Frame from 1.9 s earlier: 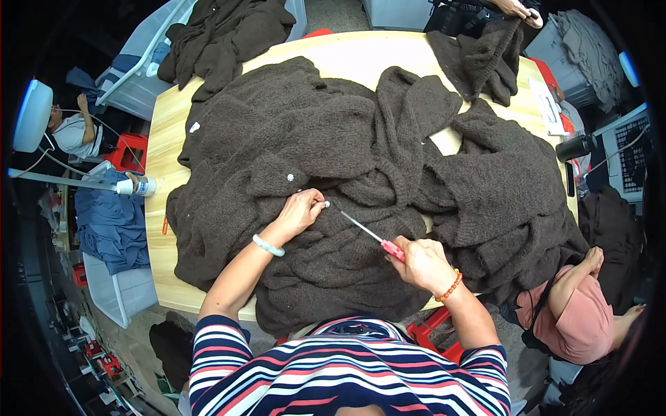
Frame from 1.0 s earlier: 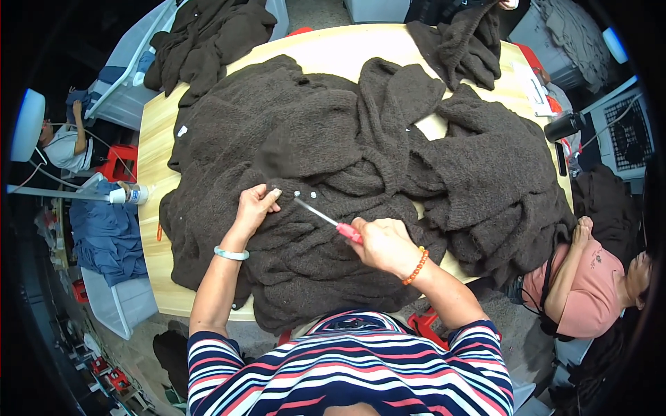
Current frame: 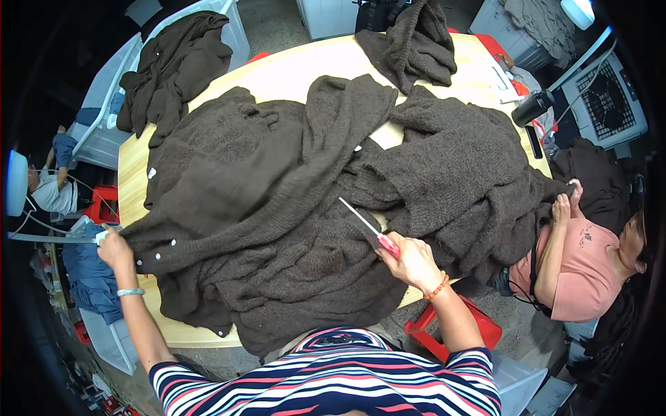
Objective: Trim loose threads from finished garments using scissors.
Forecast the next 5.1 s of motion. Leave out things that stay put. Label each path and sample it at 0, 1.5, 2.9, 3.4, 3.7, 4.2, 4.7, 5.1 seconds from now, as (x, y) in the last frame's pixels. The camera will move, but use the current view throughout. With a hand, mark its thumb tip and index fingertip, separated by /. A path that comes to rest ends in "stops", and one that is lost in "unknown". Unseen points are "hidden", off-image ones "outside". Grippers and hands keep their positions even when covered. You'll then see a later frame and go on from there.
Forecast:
red-handled thread trimmer: (379, 235) (365, 299) (356, 299) (362, 288) (355, 292) (359, 288) (361, 273) (355, 284)
dark brown knit cardigan: (265, 187) (284, 222) (286, 222) (285, 222) (286, 222) (288, 221) (289, 216) (284, 223)
left hand: (123, 232)/(116, 231) (316, 275)/(315, 270) (308, 281)/(310, 272) (302, 263)/(303, 256) (313, 267)/(312, 267) (314, 272)/(316, 263) (308, 254)/(307, 247) (307, 257)/(307, 249)
right hand: (380, 251)/(387, 244) (378, 308)/(384, 298) (372, 305)/(376, 294) (376, 298)/(380, 289) (372, 297)/(378, 289) (376, 299)/(379, 291) (373, 285)/(379, 277) (368, 294)/(375, 284)

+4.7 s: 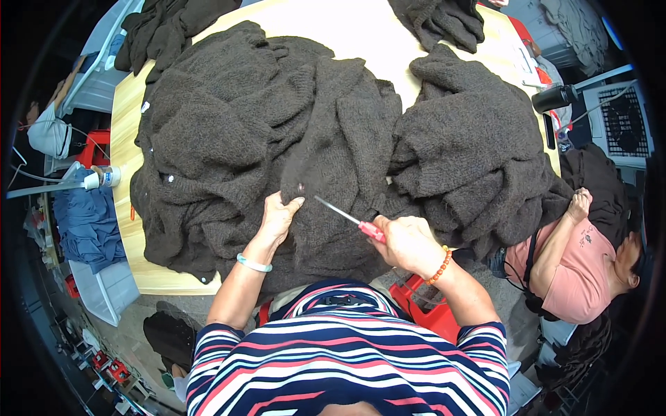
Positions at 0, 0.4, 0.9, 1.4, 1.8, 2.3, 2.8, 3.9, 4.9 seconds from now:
red-handled thread trimmer: (360, 225) (353, 236) (348, 272) (356, 249) (329, 241) (462, 187) (541, 148) (260, 158) (354, 81)
dark brown knit cardigan: (289, 151) (285, 155) (288, 158) (278, 160) (276, 133) (410, 154) (470, 147) (464, 147) (464, 147)
dark brown knit cardigan: hidden hidden hidden hidden hidden (208, 186) (208, 186) (158, 190) (153, 191)
left hand: (303, 198)/(304, 191) (303, 201)/(303, 193) (296, 226)/(296, 215) (300, 243)/(304, 232) (171, 169)/(168, 161) (393, 308)/(438, 310) (425, 231)/(431, 216) (171, 206)/(153, 179) (167, 250)/(166, 238)
right hand: (372, 239)/(380, 232) (366, 249)/(374, 239) (365, 280)/(369, 268) (368, 262)/(375, 252) (341, 253)/(348, 241) (406, 173)/(408, 153) (528, 159)/(534, 144) (267, 181)/(257, 159) (345, 107)/(345, 89)

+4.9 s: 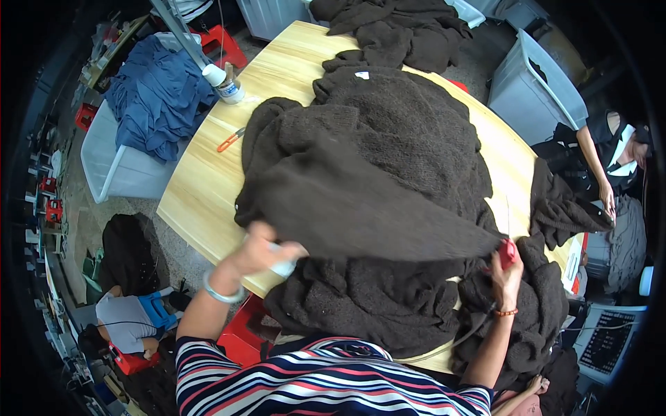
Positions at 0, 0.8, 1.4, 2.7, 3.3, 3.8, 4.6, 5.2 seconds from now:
red-handled thread trimmer: (508, 243) (455, 298) (419, 296) (431, 259) (425, 287) (409, 314) (412, 228) (517, 229)
dark brown knit cardigan: (364, 203) (418, 237) (423, 233) (425, 224) (413, 230) (394, 238) (353, 244) (395, 273)
left hand: (292, 243)/(296, 230) (382, 247)/(384, 241) (372, 229)/(374, 221) (397, 208)/(396, 211) (396, 219)/(397, 217) (393, 242)/(391, 245) (273, 239)/(258, 233) (272, 254)/(271, 237)
right hand: (491, 254)/(498, 241) (449, 311)/(459, 296) (420, 311)/(426, 302) (431, 275)/(438, 271) (427, 302)/(435, 294) (417, 327)/(425, 318) (404, 253)/(413, 227) (493, 234)/(498, 220)

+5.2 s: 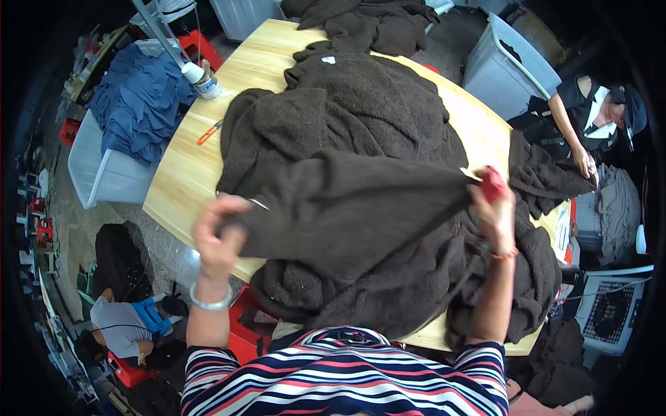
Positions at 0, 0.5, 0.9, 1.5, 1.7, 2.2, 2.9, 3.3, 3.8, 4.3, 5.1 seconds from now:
red-handled thread trimmer: (489, 181) (445, 235) (305, 237) (491, 168) (509, 213) (469, 286) (430, 302) (431, 305) (417, 307) (413, 311) (399, 321)
dark brown knit cardigan: (354, 213) (389, 257) (405, 250) (416, 234) (432, 226) (423, 237) (419, 239) (416, 238) (412, 239) (410, 241) (406, 244)
left hand: (242, 225)/(240, 207) (355, 324)/(372, 316) (382, 364)/(401, 356) (312, 284)/(334, 272) (336, 286)/(355, 273) (427, 260)/(431, 246) (408, 252)/(408, 248) (388, 262)/(385, 251) (381, 259)/(385, 255) (369, 263)/(365, 260) (353, 260)/(353, 257)
right hand: (465, 189)/(468, 175) (434, 257)/(447, 236) (331, 256)/(327, 227) (461, 189)/(464, 177) (490, 222)/(494, 214) (459, 296)/(465, 292) (434, 315)/(440, 313) (432, 318)/(439, 316) (422, 321)/(429, 317) (420, 326)/(427, 319) (412, 331)/(419, 326)

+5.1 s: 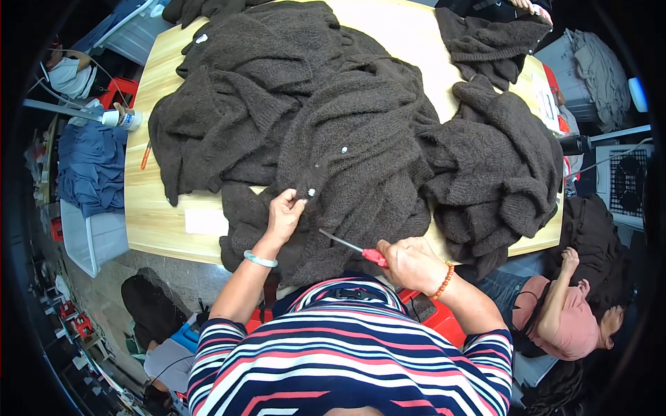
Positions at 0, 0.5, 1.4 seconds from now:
red-handled thread trimmer: (363, 252) (372, 235) (420, 188)
left hand: (304, 204)/(303, 200) (325, 204)/(316, 202) (338, 219)/(340, 204)
right hand: (383, 259)/(389, 252) (389, 251)/(394, 241) (423, 211)/(428, 198)

